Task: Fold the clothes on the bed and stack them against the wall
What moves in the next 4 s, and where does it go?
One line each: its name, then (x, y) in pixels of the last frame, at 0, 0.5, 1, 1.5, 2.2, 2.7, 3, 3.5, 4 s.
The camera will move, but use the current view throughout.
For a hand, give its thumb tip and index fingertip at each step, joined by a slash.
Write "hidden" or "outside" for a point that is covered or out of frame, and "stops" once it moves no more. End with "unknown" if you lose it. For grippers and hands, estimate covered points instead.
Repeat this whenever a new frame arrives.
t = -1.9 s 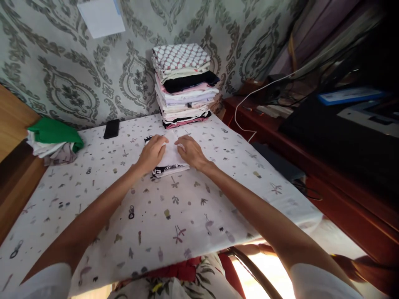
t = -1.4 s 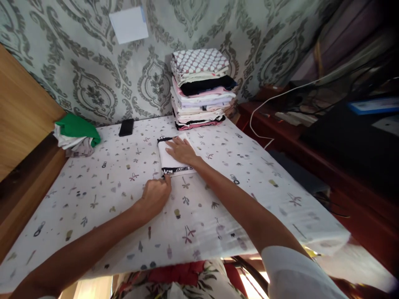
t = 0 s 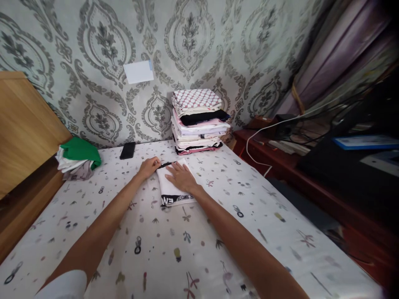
white garment with black lettered trim: (175, 184) (175, 184) (181, 176) (181, 190) (199, 180) (195, 88) (194, 94) stops
left hand: (160, 164)/(158, 164) (166, 175)/(165, 178) (175, 171)/(175, 152) (177, 179)/(193, 156) (182, 174)/(178, 165) (183, 80)/(178, 72) (190, 101)/(186, 92) (97, 161)/(103, 153) (45, 131)/(52, 128)
right hand: (166, 175)/(166, 167) (175, 168)/(178, 160) (192, 157)/(179, 162) (228, 151)/(201, 169) (222, 162)/(216, 159) unknown

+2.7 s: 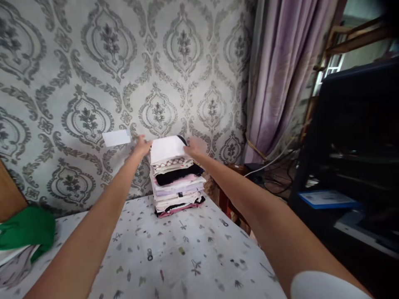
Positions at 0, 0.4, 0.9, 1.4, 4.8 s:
green polo shirt: (28, 230) (28, 230) (25, 224) (22, 221) outside
bunch of white and grey clothes: (14, 266) (14, 266) (14, 266) (14, 266) (4, 251)
left hand: (154, 145)/(150, 138) (163, 161)/(159, 152) (39, 246)/(54, 230) outside (3, 244)/(6, 243)

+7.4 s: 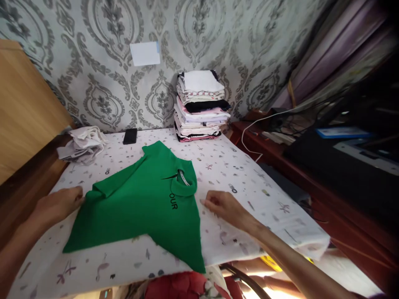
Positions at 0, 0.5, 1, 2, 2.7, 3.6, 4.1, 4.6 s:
green polo shirt: (147, 202) (149, 204) (150, 204) (153, 204) (152, 202) (150, 201) (148, 198) (143, 187)
left hand: (91, 197)/(81, 200) (181, 166)/(183, 163) (174, 157)/(169, 158) (169, 152)/(169, 151) (171, 150)/(171, 148) (122, 181)/(124, 176) (124, 176)/(121, 175) unknown
right hand: (199, 201)/(211, 209) (188, 177)/(191, 168) (193, 178)/(190, 177) (187, 161)/(186, 158) (190, 162)/(190, 165) (165, 150)/(167, 148) (160, 140)/(165, 138) (160, 132)/(163, 129)

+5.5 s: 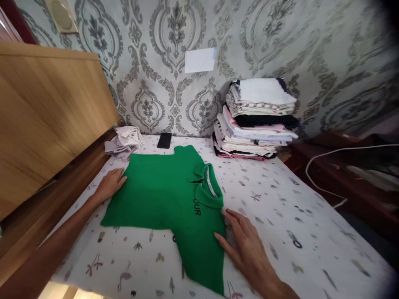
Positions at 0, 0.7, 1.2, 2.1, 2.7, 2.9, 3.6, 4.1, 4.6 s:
green polo shirt: (167, 195) (167, 198) (169, 197) (168, 194) (169, 198) (169, 198) (175, 195) stops
right hand: (219, 229)/(220, 213) (225, 207)/(230, 212) (192, 155)/(198, 152) (194, 150)/(192, 145) (211, 166)/(204, 164) (205, 161)/(207, 163) (213, 162)/(214, 159) (208, 194)/(210, 192) (212, 192)/(212, 194)

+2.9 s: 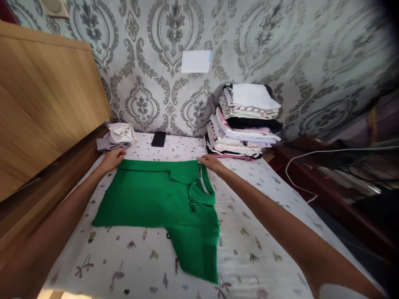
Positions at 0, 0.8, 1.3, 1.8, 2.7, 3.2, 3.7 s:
left hand: (123, 159)/(125, 157) (151, 163)/(154, 156) (187, 177)/(191, 175) (185, 176)/(189, 174) (187, 166)/(187, 168) (194, 175)/(195, 169) (170, 245)/(181, 234)
right hand: (198, 160)/(199, 162) (205, 161)/(206, 158) (200, 191)/(201, 190) (204, 190)/(204, 191) (205, 187)/(205, 191) (203, 189)/(202, 190) (229, 251)/(210, 238)

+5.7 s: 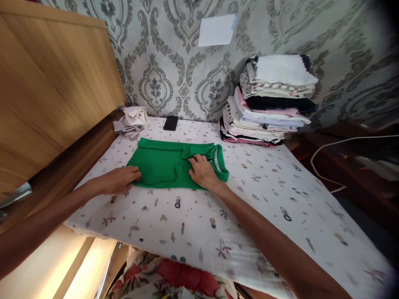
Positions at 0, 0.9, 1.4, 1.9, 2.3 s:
left hand: (130, 184)/(135, 183) (139, 161)/(136, 160) (168, 172)/(174, 172) (195, 159)/(198, 156) (196, 157)/(201, 159)
right hand: (190, 168)/(187, 161) (199, 162)/(194, 161) (200, 160)/(195, 157) (221, 156)/(213, 151) (214, 176)/(213, 168)

